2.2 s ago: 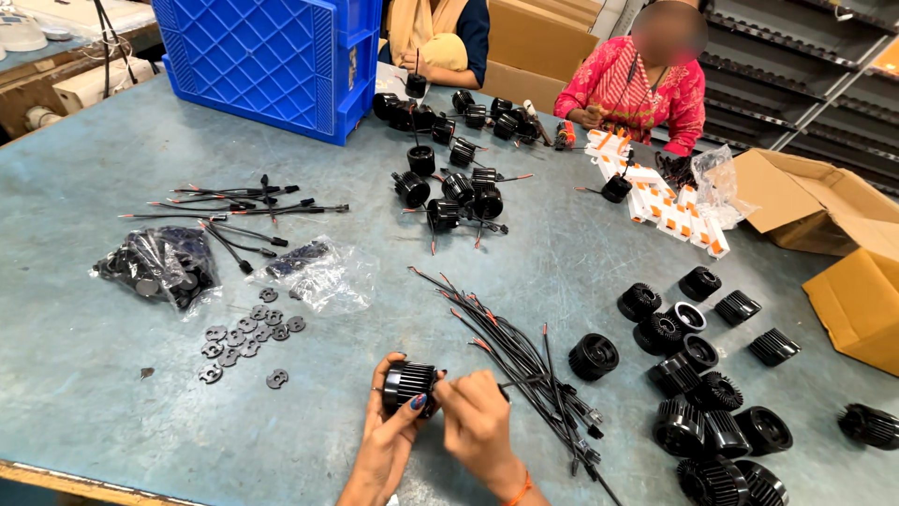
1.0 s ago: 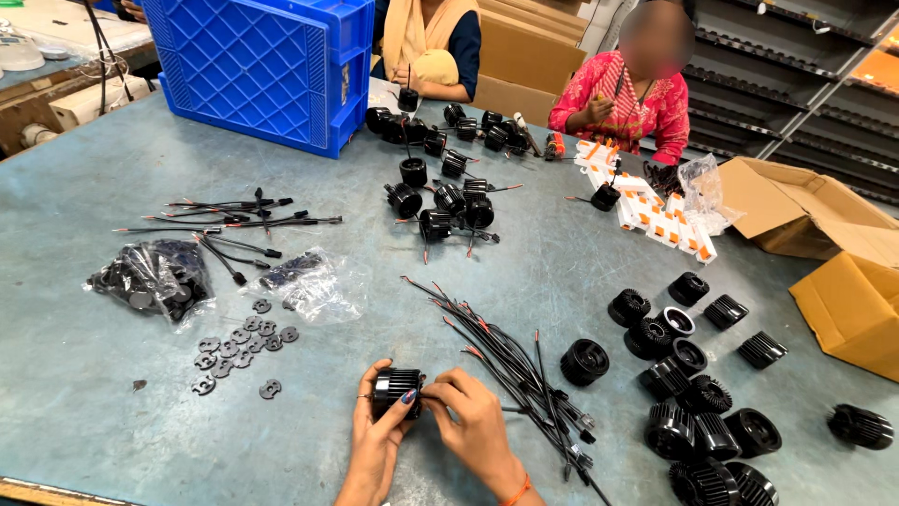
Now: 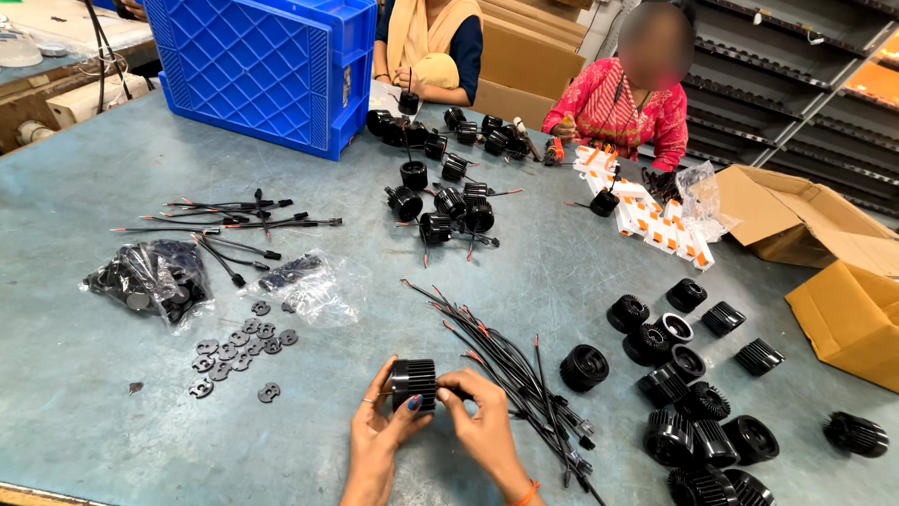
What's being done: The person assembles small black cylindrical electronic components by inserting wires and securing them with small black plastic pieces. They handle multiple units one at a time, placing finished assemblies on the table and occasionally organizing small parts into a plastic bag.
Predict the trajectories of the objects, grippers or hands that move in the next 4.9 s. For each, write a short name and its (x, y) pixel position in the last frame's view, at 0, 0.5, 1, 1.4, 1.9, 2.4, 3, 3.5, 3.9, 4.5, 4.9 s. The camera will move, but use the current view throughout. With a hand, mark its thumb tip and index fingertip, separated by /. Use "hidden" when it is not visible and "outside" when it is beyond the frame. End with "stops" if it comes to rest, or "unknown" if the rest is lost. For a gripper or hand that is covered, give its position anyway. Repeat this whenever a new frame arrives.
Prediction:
black finned cylindrical housing: (413, 385) (415, 390) (415, 412) (405, 410) (400, 412) (395, 418) (388, 420) (389, 414) (391, 418) stops
black cable with connector and clip: (452, 389) (451, 390) (454, 402) (447, 407) (453, 412) (454, 417) (449, 418) (428, 416) (440, 416) (433, 420) (433, 418)
left hand: (415, 403)/(394, 364) (424, 417)/(397, 368) (425, 447)/(410, 370) (399, 436)/(403, 374) (395, 436)/(397, 376) (398, 429)/(393, 388) (391, 422)/(388, 389) (394, 418)/(384, 383) (395, 422)/(390, 385) stops
right hand: (442, 392)/(441, 385) (443, 395)/(437, 392) (446, 398)/(442, 390) (437, 413)/(427, 397) (427, 417)/(417, 399) (418, 424)/(410, 409) (411, 429)/(400, 411) (411, 418)/(411, 407) (416, 432)/(404, 407) (420, 424)/(402, 405) (416, 421)/(402, 407)

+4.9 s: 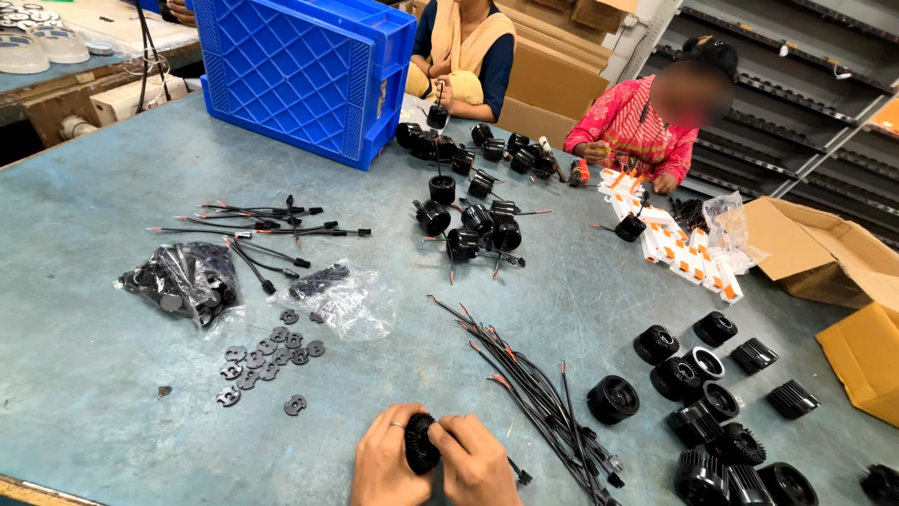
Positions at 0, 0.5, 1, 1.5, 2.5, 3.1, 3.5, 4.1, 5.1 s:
black finned cylindrical housing: (420, 443) (419, 444) (420, 436) (422, 439) (390, 409) (450, 407) (452, 406) (443, 406) (465, 407)
black cable with connector and clip: (464, 443) (457, 445) (456, 440) (451, 442) (406, 374) (419, 366) (423, 365) (418, 369) (449, 374)
left hand: (422, 451)/(421, 411) (428, 449)/(422, 413) (430, 449)/(420, 409) (431, 444)/(424, 411) (416, 402)/(403, 382) (473, 403)/(446, 380) (478, 404)/(450, 385) (448, 392)/(429, 371) (439, 369)/(476, 392)
right hand: (445, 444)/(433, 430) (439, 448)/(429, 427) (439, 433)/(438, 420) (443, 436)/(440, 424) (450, 477)/(438, 463) (470, 414)/(459, 414) (477, 412)/(470, 427) (462, 422)/(454, 431) (476, 419)/(481, 416)

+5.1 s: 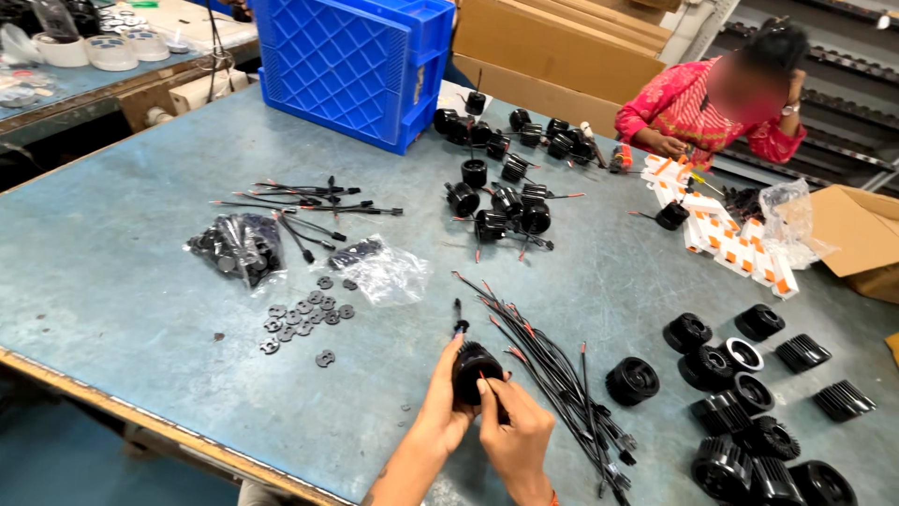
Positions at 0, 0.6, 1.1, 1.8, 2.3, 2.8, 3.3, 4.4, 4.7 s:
black finned cylindrical housing: (476, 374) (496, 371) (506, 389) (493, 384) (489, 386) (497, 375) (500, 371) (468, 379) (470, 383)
black cable with connector and clip: (462, 342) (462, 352) (467, 347) (464, 352) (456, 347) (461, 333) (467, 329) (439, 345) (439, 349)
left hand: (453, 336)/(488, 361) (468, 354)/(497, 376) (498, 403)/(509, 348) (496, 396)/(492, 348) (486, 395)/(495, 353) (486, 379)/(501, 344) (495, 375)/(495, 334) (450, 335)/(476, 351) (460, 351)/(473, 352)
right hand: (483, 383)/(489, 381) (519, 375)/(522, 366) (511, 383)/(512, 376) (511, 386)/(509, 377) (497, 384)/(500, 374) (505, 379)/(503, 369) (500, 376)/(506, 369) (464, 397)/(467, 380) (464, 397)/(476, 395)

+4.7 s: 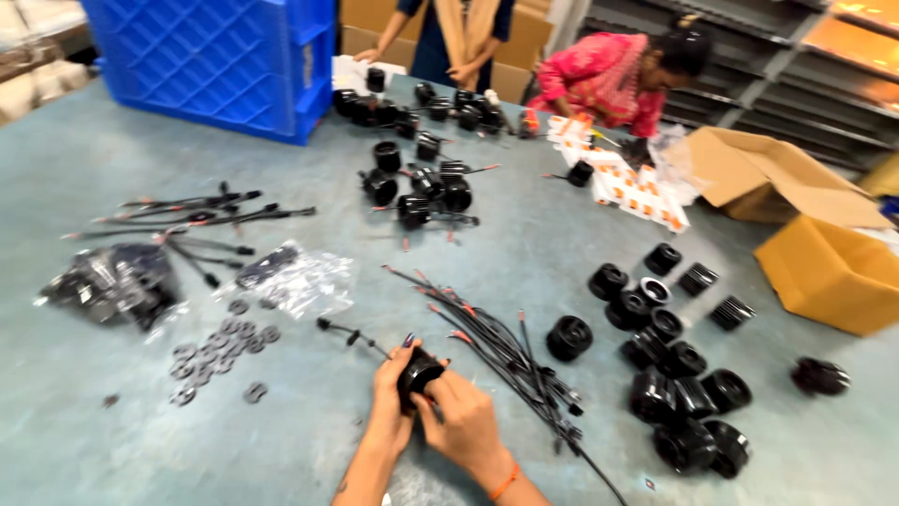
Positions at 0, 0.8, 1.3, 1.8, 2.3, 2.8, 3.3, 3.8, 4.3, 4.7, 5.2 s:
black finned cylindrical housing: (420, 379) (432, 388) (427, 372) (422, 365) (425, 305) (449, 227) (444, 215) (454, 213) stops
black cable with connector and clip: (382, 353) (398, 351) (397, 342) (389, 335) (409, 322) (456, 215) hidden hidden hidden hidden hidden
black cable with red wire tip: hidden hidden hidden hidden hidden hidden hidden hidden (542, 368) (539, 360) (484, 414)
left hand: (404, 349)/(418, 347) (434, 350)/(420, 338) (428, 340)/(420, 326) (420, 334)/(418, 326) (400, 322)/(424, 319) (440, 332)/(446, 342) (446, 338)/(446, 345) (445, 347)/(444, 350) (435, 341)/(441, 339) (437, 343)/(442, 341) (334, 379)/(337, 364)
right hand: (417, 397)/(428, 392) (421, 395)/(437, 407) (424, 397)/(448, 415) (423, 405)/(444, 420) (456, 265)/(461, 295) (454, 200)/(451, 201) (450, 233)/(449, 201) (475, 220)/(459, 202) (549, 361)/(554, 351) (531, 347)/(534, 341) (485, 415)/(482, 406)

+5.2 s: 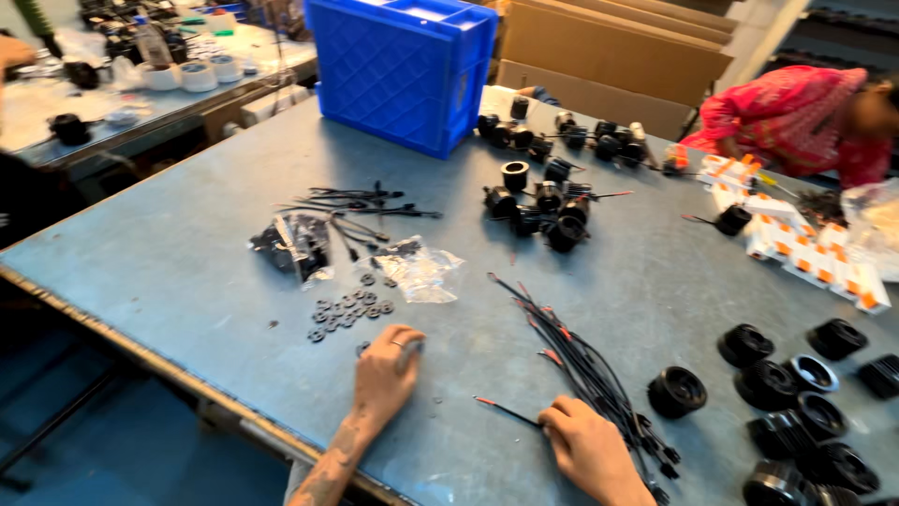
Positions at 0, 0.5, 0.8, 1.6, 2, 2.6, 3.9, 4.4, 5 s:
black cable with red wire tip: (545, 429) (532, 422) (523, 403) (546, 417) (546, 415) (549, 412) (546, 414) (531, 410) (540, 428)
small black plastic clip: (362, 349) (358, 352) (425, 366) (485, 382) stops
left hand: (415, 351)/(420, 338) (372, 353)/(360, 340) (430, 365)/(432, 355) (482, 384)/(484, 378) (483, 384)/(483, 378) (482, 387)/(483, 377) (487, 395)/(482, 354) (488, 390)/(481, 357) (485, 386)/(483, 361)
right hand: (546, 430)/(545, 420) (498, 403)/(498, 398) (503, 392)/(486, 367) (497, 381)/(497, 372) (496, 386)/(496, 378) (494, 386)/(495, 379) (494, 393)/(493, 381) (498, 385)/(497, 379) (498, 393)/(495, 392)

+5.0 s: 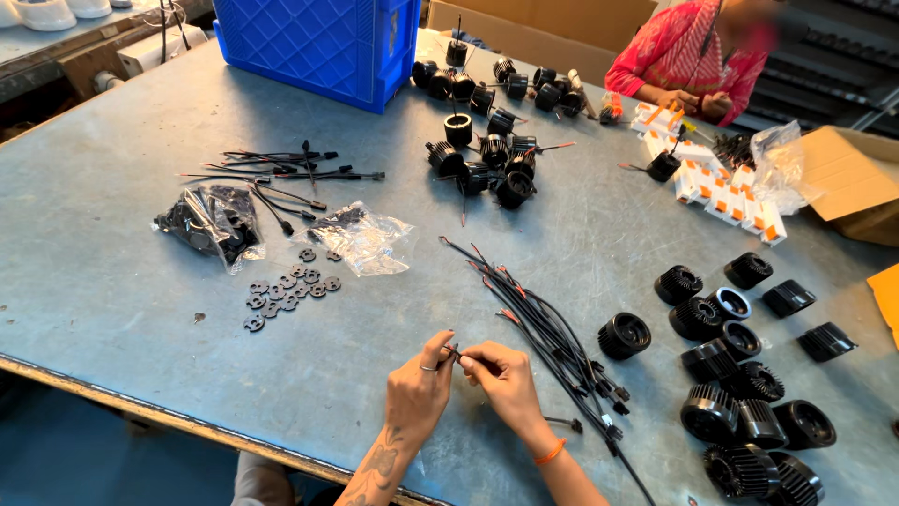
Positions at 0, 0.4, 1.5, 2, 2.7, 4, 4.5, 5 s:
black cable with red wire tip: (510, 389) (509, 380) (510, 361) (515, 378) (515, 379) (494, 364) (494, 374) (496, 382)
small black plastic clip: (454, 354) (455, 345) (480, 336) (476, 340) (473, 342) (480, 346) hidden hidden
clear plastic bag with a few small black parts: (361, 239) (361, 239) (361, 239) (361, 239) (361, 239) (361, 239) (348, 221) (356, 213)
left hand: (451, 355)/(447, 330) (447, 347)/(441, 338) (404, 371)/(390, 346) (382, 400)/(378, 384) (444, 345)/(438, 340) (455, 316)/(457, 318) (361, 255)/(335, 222) (364, 198)/(361, 181)
right hand: (464, 360)/(461, 359) (470, 354)/(468, 357) (474, 343)/(474, 332) (471, 348)/(471, 334) (466, 353)/(473, 338) (471, 348)/(475, 332) (462, 366)/(464, 361) (466, 360)/(470, 354)

